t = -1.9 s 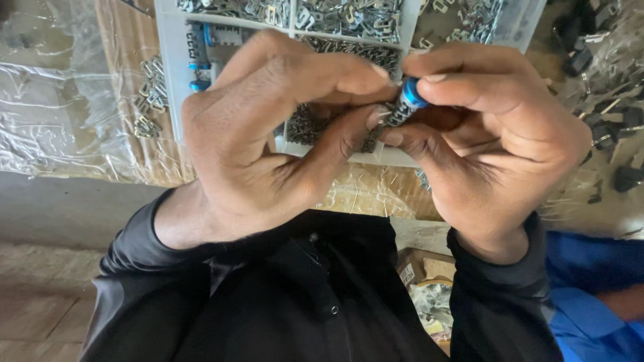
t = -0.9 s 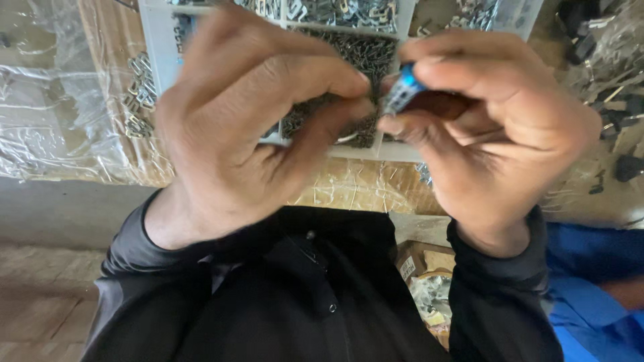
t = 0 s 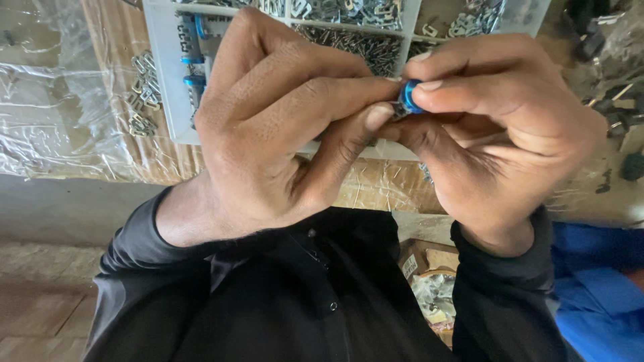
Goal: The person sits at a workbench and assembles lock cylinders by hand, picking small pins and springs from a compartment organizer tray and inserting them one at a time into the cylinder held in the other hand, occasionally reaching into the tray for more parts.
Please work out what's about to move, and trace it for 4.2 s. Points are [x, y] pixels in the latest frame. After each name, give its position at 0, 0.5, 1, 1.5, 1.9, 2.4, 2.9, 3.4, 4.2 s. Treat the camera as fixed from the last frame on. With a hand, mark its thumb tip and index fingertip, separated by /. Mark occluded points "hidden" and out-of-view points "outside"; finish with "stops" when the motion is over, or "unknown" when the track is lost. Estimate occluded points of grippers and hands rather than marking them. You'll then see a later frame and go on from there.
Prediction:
grey lock cylinder with blue cap: [404, 102] [422, 68] [422, 76] [407, 99] [425, 72] [410, 97] [423, 70] [409, 96] [415, 83]
left hand: [373, 110]/[380, 87] [349, 89]/[352, 67] [362, 85]/[372, 65] [381, 108]/[375, 94] [365, 93]/[360, 78] [365, 109]/[362, 98] [351, 99]/[355, 87] [371, 111]/[358, 84] [371, 87]/[374, 69]
right hand: [398, 103]/[422, 82] [406, 101]/[449, 40] [407, 104]/[447, 44] [392, 104]/[424, 82] [414, 106]/[457, 56] [401, 106]/[431, 80] [407, 97]/[452, 49] [394, 116]/[425, 74] [394, 112]/[439, 53]

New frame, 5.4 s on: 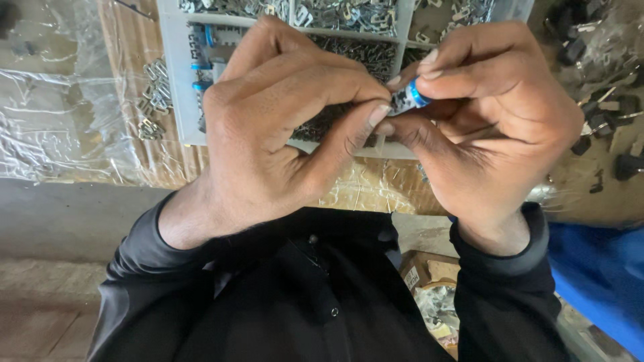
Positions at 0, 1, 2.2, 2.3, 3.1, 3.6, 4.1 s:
grey lock cylinder with blue cap: [408, 99] [415, 78] [492, 233] [464, 250] [416, 251] [515, 207] [425, 251]
pair of black-headed keys on a ring: hidden hidden hidden hidden [302, 238] [489, 190] [477, 188]
left hand: [370, 113]/[366, 95] [362, 85]/[354, 78] [425, 143]/[440, 126] [499, 176]/[519, 160] [297, 248]/[328, 223] [446, 205]/[461, 193] [294, 206]/[318, 198]
right hand: [394, 120]/[430, 76] [394, 105]/[429, 51] [460, 238]/[520, 212] [431, 261]/[480, 241] [401, 265]/[433, 250] [491, 227]/[553, 216] [410, 266]/[446, 240]

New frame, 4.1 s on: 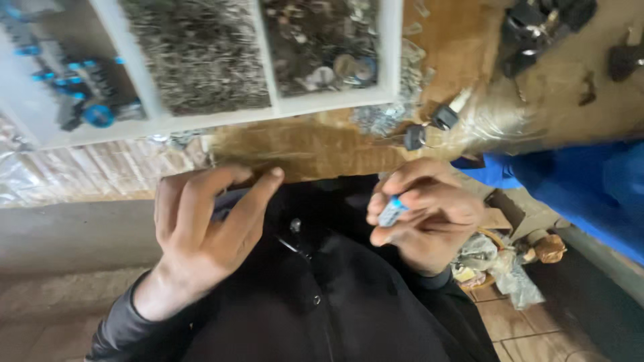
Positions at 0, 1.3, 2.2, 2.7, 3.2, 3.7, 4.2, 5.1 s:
grey lock cylinder with blue cap: [391, 211] [280, 207] [237, 245] [267, 219] [270, 227] [271, 213] [248, 224] [319, 214]
left hand: [244, 187]/[262, 176] [248, 233]/[237, 224] [168, 194]/[116, 155] [122, 159]/[93, 140] [110, 169]/[89, 166] [236, 224]/[221, 223] [229, 235]/[210, 229] [236, 219]/[235, 222]
right hand: [380, 230]/[410, 196] [281, 233]/[283, 199] [246, 263]/[229, 227] [271, 239]/[267, 200] [272, 247]/[270, 210] [274, 240]/[276, 197] [258, 248]/[249, 213] [318, 238]/[323, 194]

